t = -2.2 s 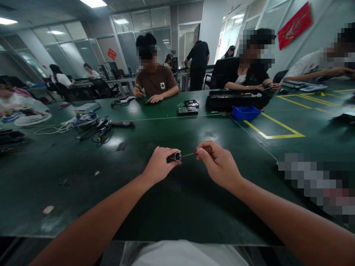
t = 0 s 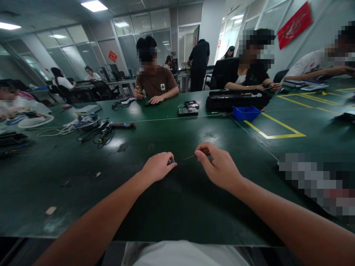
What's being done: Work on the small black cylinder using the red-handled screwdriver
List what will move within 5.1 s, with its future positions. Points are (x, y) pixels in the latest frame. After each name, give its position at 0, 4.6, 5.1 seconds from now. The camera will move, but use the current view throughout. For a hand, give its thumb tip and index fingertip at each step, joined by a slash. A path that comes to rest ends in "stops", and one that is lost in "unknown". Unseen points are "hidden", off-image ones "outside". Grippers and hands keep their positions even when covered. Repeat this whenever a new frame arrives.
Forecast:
small black cylinder with silver rim: (169, 160) hidden (45, 162)

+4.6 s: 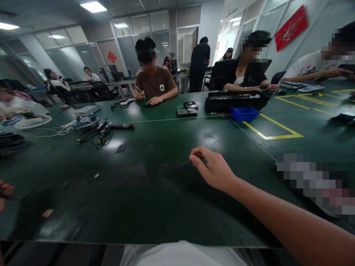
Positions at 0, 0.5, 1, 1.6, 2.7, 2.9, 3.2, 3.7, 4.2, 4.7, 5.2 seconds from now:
small black cylinder with silver rim: hidden (42, 164) (143, 150) (173, 158) stops
red-handled screwdriver: (193, 160) (193, 159) (198, 152) (197, 152) (193, 158) (193, 159) (193, 160) (199, 151) (197, 153) (196, 154) (196, 156)
right hand: (191, 156)/(190, 158) (191, 156)/(190, 157) (195, 153)/(194, 152) (202, 151)/(198, 147) (195, 157)/(189, 155) (195, 158)/(188, 151) (194, 158)/(189, 152) (204, 140)/(200, 148) (198, 147)/(198, 151) (198, 147)/(198, 153) (196, 148)/(198, 159)

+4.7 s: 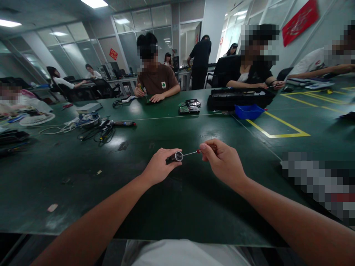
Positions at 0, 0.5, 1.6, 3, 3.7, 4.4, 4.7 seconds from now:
right hand: (200, 144)/(201, 151) (198, 146)/(200, 157) (198, 153)/(191, 149) (206, 139)/(203, 143) (197, 151)/(197, 152) (198, 148)/(193, 150) (198, 143)/(194, 140)

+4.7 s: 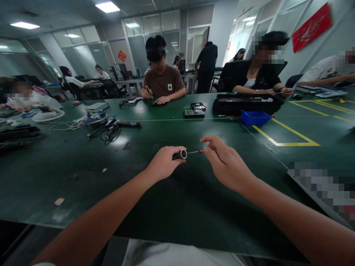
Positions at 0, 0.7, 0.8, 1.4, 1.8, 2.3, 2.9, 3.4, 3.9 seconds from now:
small black cylinder with silver rim: (181, 154) (181, 162) (180, 162) (179, 158) stops
red-handled screwdriver: (201, 151) (201, 157) (201, 158) stops
right hand: (203, 147)/(199, 144) (205, 151)/(200, 148) (204, 151)/(199, 152) (202, 155)/(199, 150) (201, 158)/(198, 152) (199, 158)/(198, 152) (197, 158)/(195, 151) (198, 159)/(196, 152) (198, 159)/(198, 154)

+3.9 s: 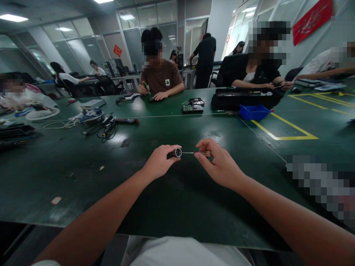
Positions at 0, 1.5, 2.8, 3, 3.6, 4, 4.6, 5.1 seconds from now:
right hand: (196, 154)/(196, 149) (204, 144)/(201, 146) (201, 150)/(197, 146) (201, 148)/(196, 149) stops

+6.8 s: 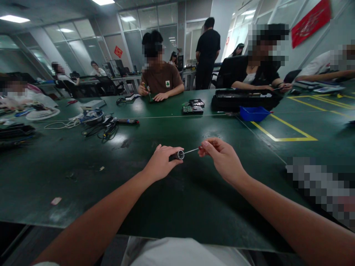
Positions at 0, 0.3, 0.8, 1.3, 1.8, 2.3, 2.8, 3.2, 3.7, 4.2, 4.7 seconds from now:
right hand: (203, 142)/(200, 145) (202, 142)/(201, 146) (201, 146)/(199, 149) (201, 147)/(196, 144) (203, 143)/(201, 143) (206, 140)/(203, 144) (200, 146)/(201, 150) (201, 148)/(197, 146) (200, 150)/(196, 144) (200, 150)/(197, 144) (207, 139)/(205, 144)

